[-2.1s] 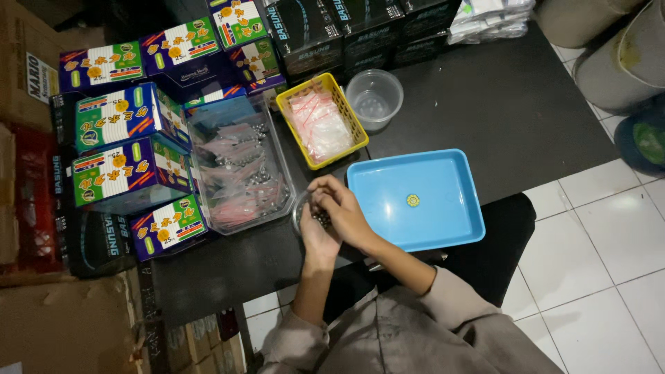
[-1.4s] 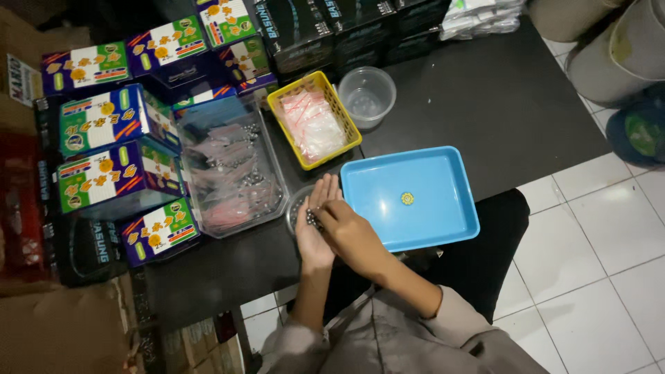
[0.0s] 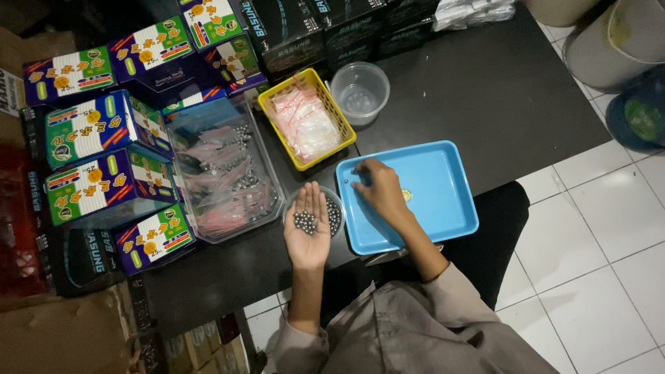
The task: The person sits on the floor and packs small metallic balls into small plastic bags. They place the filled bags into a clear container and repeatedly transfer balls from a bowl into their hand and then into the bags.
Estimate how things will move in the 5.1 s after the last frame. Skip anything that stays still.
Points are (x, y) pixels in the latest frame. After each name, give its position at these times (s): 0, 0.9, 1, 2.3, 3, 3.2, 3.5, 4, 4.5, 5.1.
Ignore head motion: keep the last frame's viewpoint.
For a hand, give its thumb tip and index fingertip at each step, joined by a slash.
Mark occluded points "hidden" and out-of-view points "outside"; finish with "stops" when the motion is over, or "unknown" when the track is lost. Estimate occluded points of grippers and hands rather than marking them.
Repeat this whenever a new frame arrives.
right hand: (354, 185)/(357, 170) (350, 181)/(350, 174) (351, 182)/(351, 174) (352, 175)/(349, 171) (356, 205)/(352, 182) (364, 234)/(356, 219) (359, 207)/(354, 200) (357, 186)/(358, 178) (310, 229)/(300, 224) (334, 203)/(327, 193)

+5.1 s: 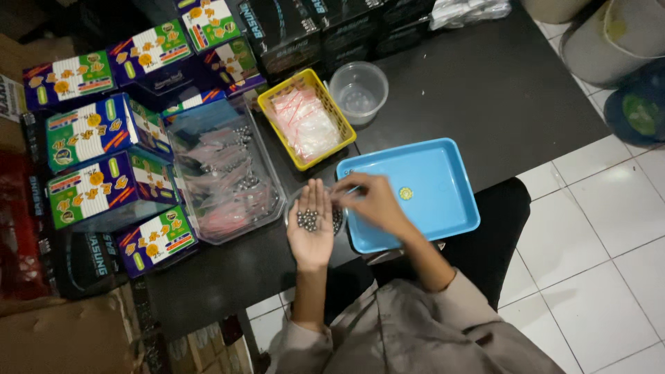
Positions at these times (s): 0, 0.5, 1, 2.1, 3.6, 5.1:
right hand: (335, 201)/(328, 191) (350, 176)/(350, 171) (334, 204)/(326, 193) (346, 196)/(342, 184) (309, 229)/(308, 232) (359, 173)/(359, 166)

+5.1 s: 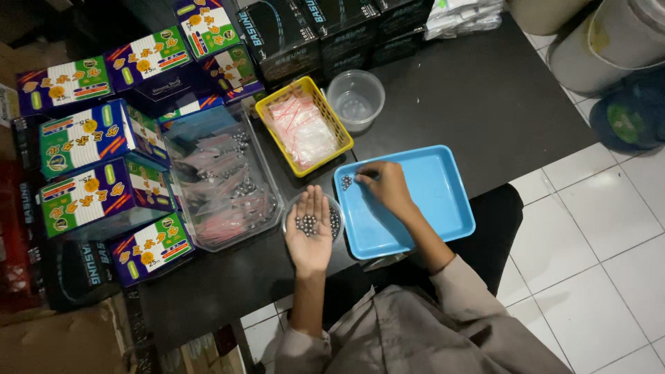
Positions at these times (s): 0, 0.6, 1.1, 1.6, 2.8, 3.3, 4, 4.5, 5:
right hand: (356, 178)/(356, 171) (359, 180)/(354, 173) (305, 230)/(296, 223) (307, 228)/(305, 218) (309, 236)/(300, 230) (306, 225)/(302, 220) (343, 181)/(341, 177) (307, 241)/(300, 232) (306, 223)/(306, 220)

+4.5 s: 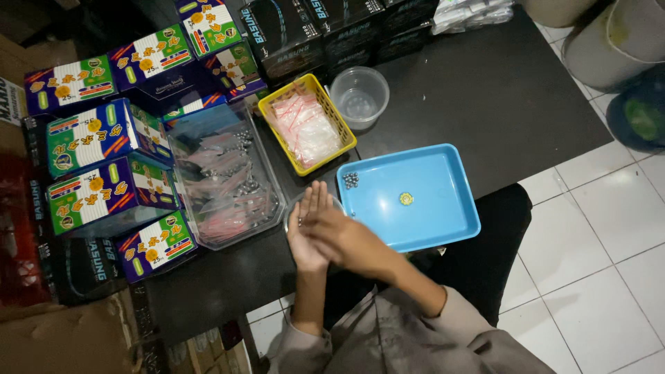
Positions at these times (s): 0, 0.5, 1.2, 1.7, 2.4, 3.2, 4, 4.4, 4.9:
right hand: (308, 242)/(300, 233) (307, 223)/(307, 220) (367, 181)/(368, 175) (370, 179)/(369, 173) (358, 207)/(356, 206) (336, 210)/(332, 203) (317, 211)/(318, 205) (359, 188)/(349, 175) (331, 205)/(326, 204)

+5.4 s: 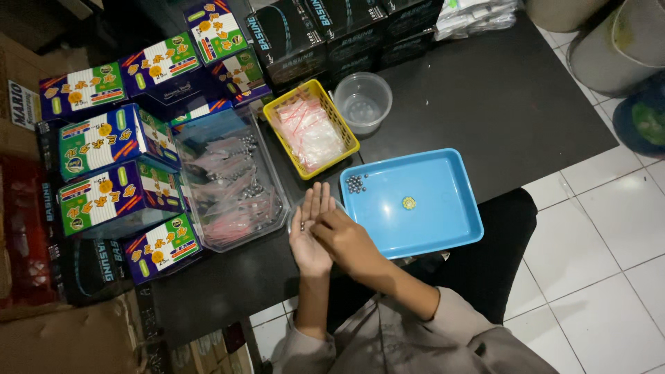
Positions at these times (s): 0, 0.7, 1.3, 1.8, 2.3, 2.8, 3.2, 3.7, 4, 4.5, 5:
handful of small metal balls: (303, 225) (308, 230) (312, 232) (313, 232) (312, 232) (317, 248) (325, 260) (336, 279) (335, 284) (344, 285) (342, 285)
left hand: (300, 208)/(311, 188) (298, 210)/(309, 193) (296, 214)/(306, 198) (296, 214)/(306, 198) (296, 211)/(308, 189) (307, 227)/(323, 204) (315, 239)/(330, 216) (321, 258)/(332, 236) (321, 264)/(330, 243) (331, 266)/(341, 248) (327, 265)/(338, 241)
right hand: (315, 235)/(314, 236) (308, 226)/(304, 226) (365, 181)/(363, 178) (369, 191)/(364, 175) (328, 236)/(319, 219) (330, 257)/(332, 250) (345, 272)/(345, 271) (372, 247)/(371, 246) (380, 238)/(376, 239) (378, 247)/(367, 251) (362, 286)/(354, 281)

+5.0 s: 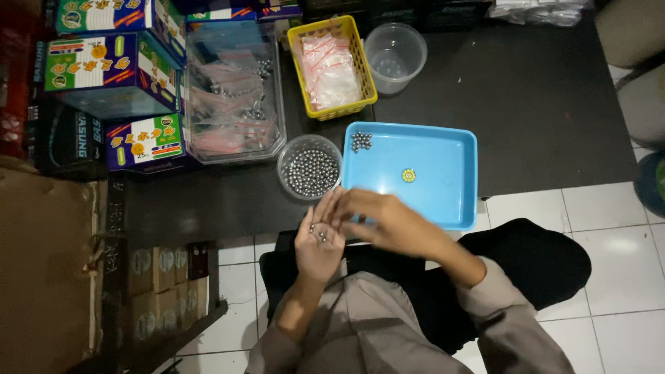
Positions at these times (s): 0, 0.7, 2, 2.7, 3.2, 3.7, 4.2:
left hand: (311, 209)/(329, 189) (317, 210)/(337, 191) (314, 213)/(324, 200) (311, 211)/(328, 193) (298, 214)/(339, 194) (304, 213)/(342, 197) (314, 215)/(330, 198)
right hand: (341, 229)/(333, 221) (333, 244)/(330, 243) (363, 200)/(350, 195) (348, 228)/(340, 222) (324, 241)/(320, 240) (326, 237)/(325, 242) (338, 261)/(324, 253)

